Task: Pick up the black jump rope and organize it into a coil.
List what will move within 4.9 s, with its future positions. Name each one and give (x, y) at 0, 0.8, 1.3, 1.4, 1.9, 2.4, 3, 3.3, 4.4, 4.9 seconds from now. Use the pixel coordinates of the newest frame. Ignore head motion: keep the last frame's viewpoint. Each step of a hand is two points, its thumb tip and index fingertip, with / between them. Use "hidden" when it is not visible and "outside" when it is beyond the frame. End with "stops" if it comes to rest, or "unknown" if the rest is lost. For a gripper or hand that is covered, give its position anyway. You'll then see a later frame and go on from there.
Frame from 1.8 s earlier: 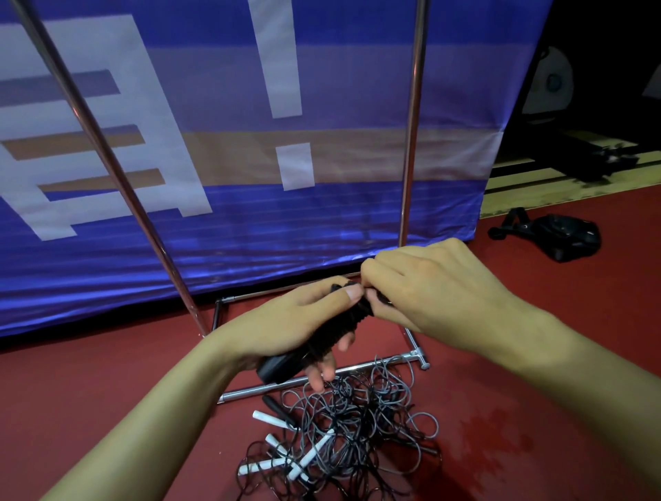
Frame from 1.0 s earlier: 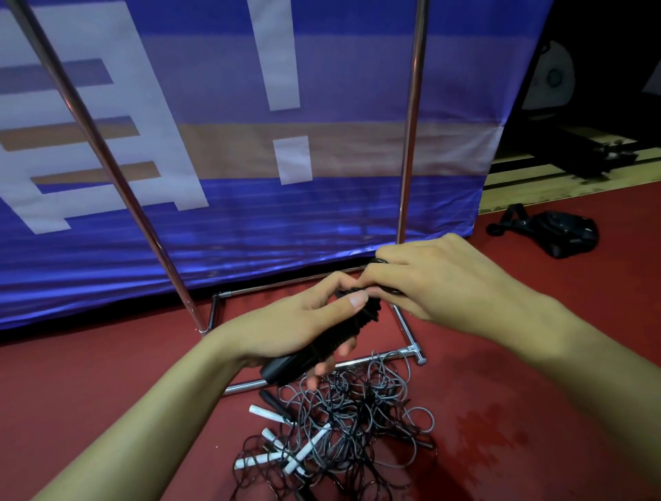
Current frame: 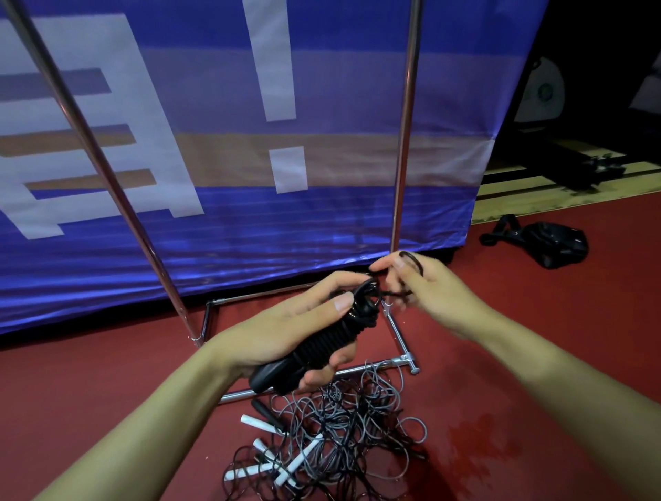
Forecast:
black jump rope: (325, 339) (312, 314) (306, 314) (305, 313) (309, 320) (319, 309) (320, 328) (317, 326) (314, 330) (326, 343)
left hand: (351, 300)/(379, 292) (337, 281)/(346, 278) (330, 290)/(324, 297) (331, 289)/(325, 295) (341, 294)/(337, 300) (347, 314)/(344, 303) (354, 292)/(353, 297) (352, 312)/(349, 313) (346, 342)/(343, 330) (357, 365)/(368, 325)
right hand: (393, 259)/(374, 271) (367, 304)/(372, 326) (353, 308)/(344, 311) (357, 286)/(357, 303) (357, 288)/(345, 248) (354, 298)/(359, 294) (350, 278)/(370, 276) (356, 310)/(370, 299) (355, 318)/(343, 305) (374, 326)/(366, 322)

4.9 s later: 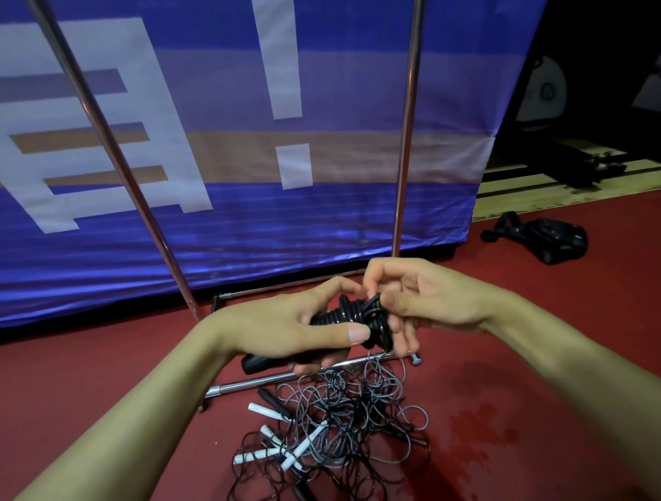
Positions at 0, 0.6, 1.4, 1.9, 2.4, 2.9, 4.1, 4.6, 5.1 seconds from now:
black jump rope: (336, 318) (331, 338) (307, 284) (320, 286) (319, 278) (316, 287) (318, 296) (313, 292) (311, 290)
left hand: (364, 335)/(374, 303) (357, 366)/(381, 335) (335, 296)/(333, 295) (344, 297)/(342, 278) (346, 283)/(344, 249) (343, 297)/(342, 284) (344, 307)/(340, 286) (342, 297)/(325, 280) (337, 296)/(341, 278)
right hand: (380, 301)/(372, 299) (365, 323)/(368, 325) (404, 212)/(422, 232) (338, 253)/(357, 263) (397, 205)/(390, 219) (373, 215)/(382, 233) (336, 280)/(355, 265) (330, 270)/(343, 261) (331, 249)/(351, 249)

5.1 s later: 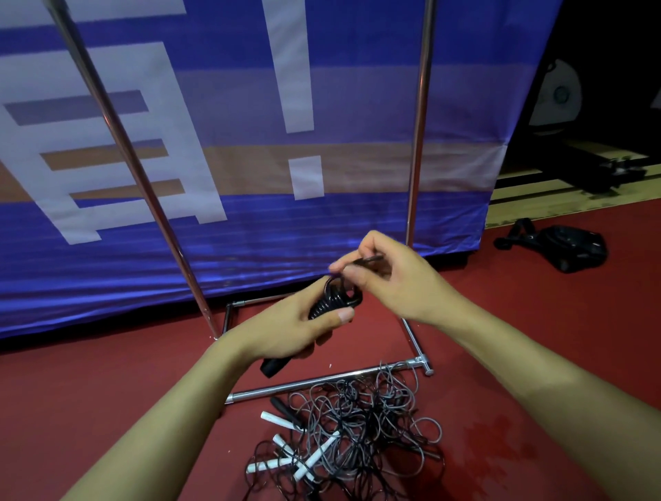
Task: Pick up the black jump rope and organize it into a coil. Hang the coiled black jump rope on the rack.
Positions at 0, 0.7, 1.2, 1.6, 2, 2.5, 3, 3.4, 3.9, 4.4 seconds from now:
black jump rope: (325, 306) (313, 287) (236, 201) (125, 147) (96, 92) (114, 100) (159, 106) stops
black jump rope: hidden hidden hidden hidden hidden hidden hidden (294, 500) (294, 500) outside
left hand: (351, 311)/(355, 293) (330, 269)/(335, 261) (248, 184)/(255, 164) (133, 132)/(125, 95) (100, 76)/(68, 31) (121, 91)/(89, 51) (203, 251)/(193, 225) (297, 429)/(299, 407) (301, 474)/(295, 463) outside
right hand: (345, 265)/(364, 265) (387, 164)/(388, 187) (256, 33)/(267, 58) outside outside outside (255, 197)/(255, 180) (366, 401)/(362, 380) (364, 452)/(359, 437) (346, 476)/(340, 465)

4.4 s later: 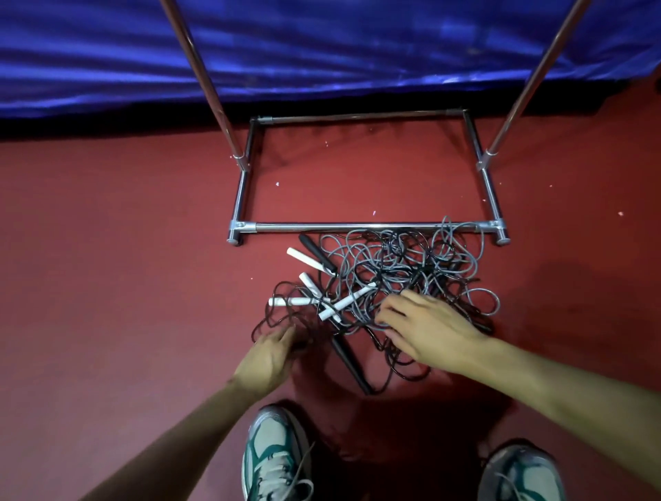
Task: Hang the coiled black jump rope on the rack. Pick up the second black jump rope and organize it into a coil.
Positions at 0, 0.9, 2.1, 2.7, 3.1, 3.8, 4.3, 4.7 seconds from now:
black jump rope: (299, 341) hidden outside (565, 38) (412, 33) outside (470, 46) (385, 1)
right hand: (386, 332)/(380, 320) outside outside outside outside (633, 15)/(657, 110) (581, 99)/(591, 143) (640, 96)/(622, 118)

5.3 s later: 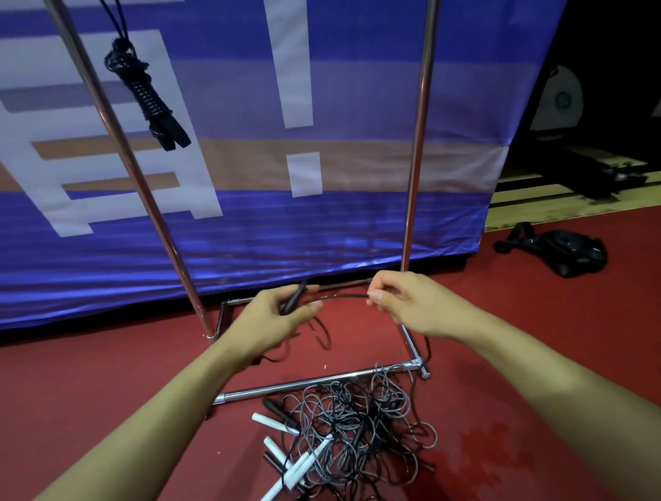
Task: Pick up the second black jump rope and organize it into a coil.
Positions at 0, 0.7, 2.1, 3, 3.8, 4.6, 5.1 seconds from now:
black jump rope: (297, 301) (291, 287) (325, 306) (310, 288) (261, 281) (341, 310) (284, 291)
left hand: (318, 304)/(322, 293) (317, 293)/(313, 284) (351, 316)/(347, 310) (328, 294)/(310, 305) (279, 281)/(264, 295) (367, 315)/(369, 319) (299, 293)/(303, 287)
right hand: (370, 293)/(373, 306) (377, 285)/(389, 297) (354, 297)/(365, 326) (354, 307)/(378, 331) (391, 307)/(416, 328) (360, 288)/(370, 318) (387, 298)/(406, 323)

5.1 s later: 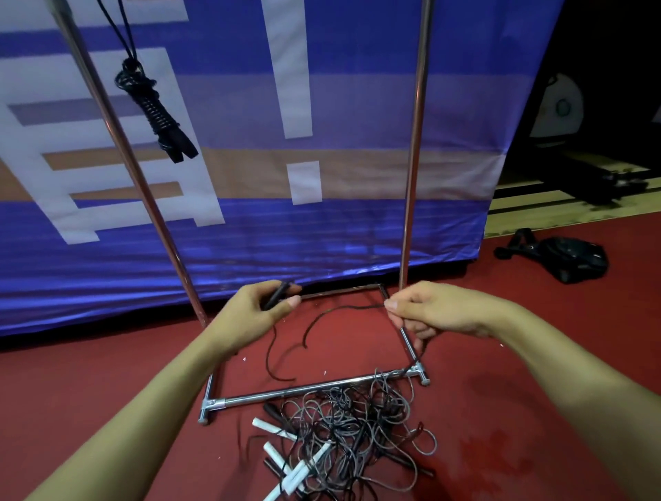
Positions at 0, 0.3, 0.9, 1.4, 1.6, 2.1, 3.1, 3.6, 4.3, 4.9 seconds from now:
black jump rope: (281, 297) (337, 313) (330, 310) (266, 292) (246, 284) (332, 307) (329, 312) (282, 308) (336, 324) (299, 302)
left hand: (295, 299)/(300, 294) (361, 321)/(352, 333) (353, 318)/(355, 315) (276, 292)/(265, 307) (253, 281)/(246, 299) (355, 311)/(353, 321) (350, 319)/(334, 332) (293, 311)/(272, 323) (346, 285)/(351, 303) (322, 266)/(332, 282)
right hand: (381, 305)/(399, 328) (352, 301)/(369, 331) (356, 298)/(374, 329) (388, 329)/(419, 341) (386, 321)/(412, 335) (346, 295)/(359, 326) (348, 304)/(365, 331) (361, 314)/(384, 335) (370, 251)/(366, 272) (320, 317)/(323, 283)

